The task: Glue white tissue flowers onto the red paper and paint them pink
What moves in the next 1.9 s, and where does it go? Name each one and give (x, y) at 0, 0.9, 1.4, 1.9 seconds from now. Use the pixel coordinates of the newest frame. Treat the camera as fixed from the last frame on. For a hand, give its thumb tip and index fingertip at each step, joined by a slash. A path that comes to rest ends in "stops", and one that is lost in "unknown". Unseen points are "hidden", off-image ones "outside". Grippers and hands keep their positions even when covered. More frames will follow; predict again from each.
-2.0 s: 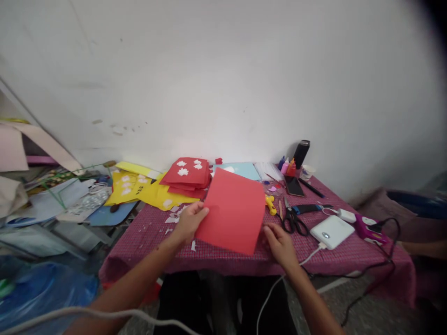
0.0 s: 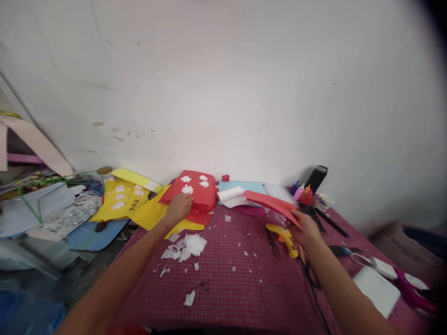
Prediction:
plain red paper sheet: (272, 204) (248, 191) (253, 193) (253, 193)
red paper with four white tissue flowers: (192, 187) (194, 185) (197, 182) (241, 241)
left hand: (191, 202)/(194, 203) (189, 200)/(189, 202) (188, 184)/(188, 187) (246, 287)/(246, 286)
right hand: (289, 210)/(293, 210) (247, 191)/(245, 192) (261, 254)/(257, 256) (310, 293)/(303, 290)

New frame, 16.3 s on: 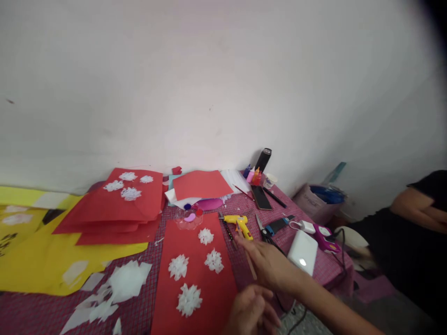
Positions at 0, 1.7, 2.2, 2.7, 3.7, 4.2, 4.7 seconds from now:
wooden-handled paintbrush: (250, 263) (258, 275) stops
small white paper cup: (270, 181) (270, 182) (269, 188) (248, 204) stops
right hand: (251, 261)/(235, 240) (272, 181)/(272, 182) (271, 192)/(273, 193) (251, 210)/(254, 209) (248, 207)/(249, 205) (257, 206)/(252, 203) (257, 206)/(257, 208)

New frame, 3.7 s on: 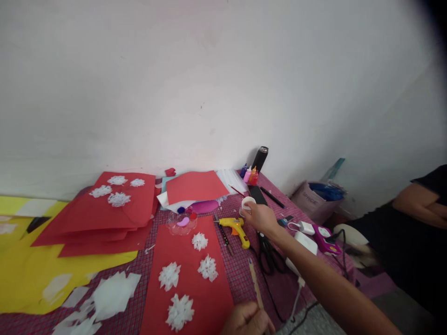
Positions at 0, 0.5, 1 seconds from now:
right hand: (244, 209)/(246, 207) (254, 208)/(249, 204) (254, 208)/(254, 210)

